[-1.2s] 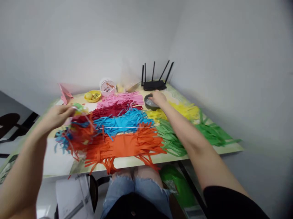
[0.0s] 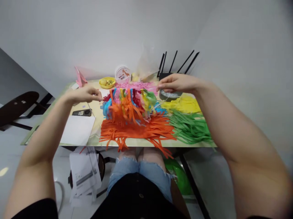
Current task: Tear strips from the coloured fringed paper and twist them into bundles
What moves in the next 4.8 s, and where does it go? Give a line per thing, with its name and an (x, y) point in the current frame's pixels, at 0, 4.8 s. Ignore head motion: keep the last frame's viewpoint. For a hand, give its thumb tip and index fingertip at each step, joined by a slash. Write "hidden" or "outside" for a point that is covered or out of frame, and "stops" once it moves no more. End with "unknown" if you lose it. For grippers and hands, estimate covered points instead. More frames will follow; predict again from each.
multicoloured fringed paper bundle with white ribbon: (130, 106) (132, 114)
left hand: (103, 101)/(98, 102) (133, 95)/(131, 94)
right hand: (155, 85)/(159, 89) (143, 66)/(146, 71)

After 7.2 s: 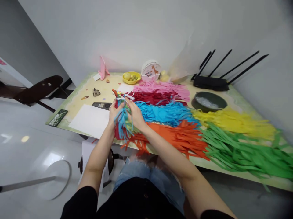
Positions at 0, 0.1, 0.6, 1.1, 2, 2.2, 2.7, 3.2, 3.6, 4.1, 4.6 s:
multicoloured fringed paper bundle with white ribbon: (124, 119) (120, 119) (117, 122) (122, 125) (120, 108) (119, 109) (123, 106) stops
white printed cardboard envelope: (92, 159) (92, 159) (92, 159) (92, 159) (92, 159) (92, 159) (96, 161) (97, 164) (82, 170) (149, 158) (173, 160)
left hand: (125, 102)/(122, 98) (122, 103)/(120, 99) (121, 106)/(122, 106) (130, 120)/(131, 115) (110, 113)/(110, 110) (81, 136)/(80, 133) (95, 165)/(84, 164) (90, 166)/(84, 166) (75, 169)/(73, 171) (132, 169)/(131, 165) (159, 139)/(154, 134)
right hand: (125, 110)/(122, 99) (126, 111)/(123, 103) (129, 107)/(130, 112) (129, 109)/(132, 111) (120, 100)/(120, 98) (123, 103)/(123, 101) (132, 93)/(137, 88) (154, 146)/(154, 133) (157, 166)/(155, 158) (164, 162)/(159, 148) (184, 168)/(180, 158)

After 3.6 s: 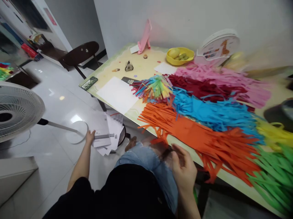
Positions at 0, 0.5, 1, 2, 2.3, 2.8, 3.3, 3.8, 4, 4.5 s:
white printed cardboard envelope: (98, 129) (164, 139) (187, 151) (179, 152) (197, 144) (192, 142) (185, 150) (191, 138) (200, 134) (200, 125)
left hand: (94, 127)/(91, 127) (146, 144)/(144, 141) (194, 128)/(190, 121) (184, 137)/(162, 129) (195, 123)/(190, 121) (192, 122)/(185, 125) (192, 111)/(178, 119) (192, 103)/(178, 112) (191, 119)/(175, 125) (189, 120)/(178, 124)
right hand: (173, 153)/(173, 146) (186, 152)/(184, 139) (208, 168)/(206, 158) (187, 160)/(186, 152) (207, 148)/(203, 149) (210, 148)/(203, 147) (250, 149)/(222, 148) (237, 144)/(220, 142) (252, 145)/(233, 144) (236, 147)/(227, 161)

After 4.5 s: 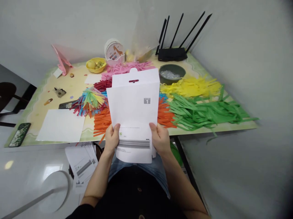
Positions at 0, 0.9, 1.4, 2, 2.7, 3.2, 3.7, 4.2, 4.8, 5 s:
white printed cardboard envelope: (134, 117) (137, 134) (137, 136) (135, 140) (135, 150) (133, 153) (134, 153) (136, 149) (141, 154) (137, 149)
left hand: (119, 123)/(119, 128) (120, 120)/(115, 121) (119, 122)/(114, 125) (118, 124)/(115, 122) (123, 132)/(126, 131) (128, 137)/(129, 135) (130, 135)/(133, 133) (134, 128)/(133, 131) (141, 135)/(142, 138) (128, 129)/(125, 133)
right hand: (151, 123)/(155, 133) (158, 119)/(162, 120) (157, 122)/(161, 120) (154, 125)/(157, 124) (149, 133)/(143, 134) (147, 137)/(139, 137) (136, 132)/(134, 131) (157, 128)/(154, 126) (167, 141)/(161, 133) (152, 131)/(151, 134)

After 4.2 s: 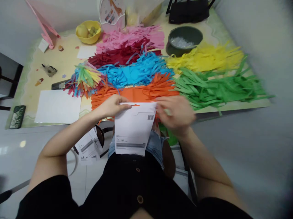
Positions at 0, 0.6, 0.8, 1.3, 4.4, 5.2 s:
white printed cardboard envelope: (133, 129) (139, 133) (134, 128) (123, 124) (130, 113) (91, 138)
left hand: (132, 108)/(131, 111) (140, 114)/(140, 117) (124, 107)/(121, 112) (117, 96)/(107, 108) (103, 142)/(108, 143) (76, 127)/(82, 135)
right hand: (158, 106)/(154, 104) (168, 120)/(162, 111) (152, 109)/(151, 112) (134, 110)/(133, 92) (150, 98)/(149, 97) (91, 126)/(96, 125)

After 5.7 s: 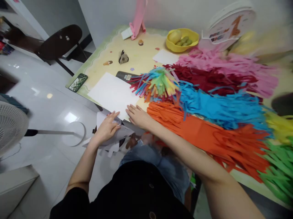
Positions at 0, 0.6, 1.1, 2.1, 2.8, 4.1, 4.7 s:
white printed cardboard envelope: (110, 135) (98, 131) (95, 133) (93, 131) (96, 131) (133, 134) (130, 124)
glossy white sheet: (114, 96) (112, 99) (113, 100) (113, 98) (117, 99) (109, 99) (109, 99)
left hand: (120, 126)/(118, 131) (119, 127)/(118, 130) (112, 126)/(110, 130) (115, 126)/(113, 128) (121, 127)/(119, 128) (117, 115)/(115, 127) (94, 110)/(103, 105)
right hand: (130, 118)/(126, 110) (132, 111)/(130, 106) (131, 112)/(130, 107) (129, 110)/(127, 106) (127, 118)/(121, 115) (136, 118)/(144, 106) (145, 134)/(141, 122)

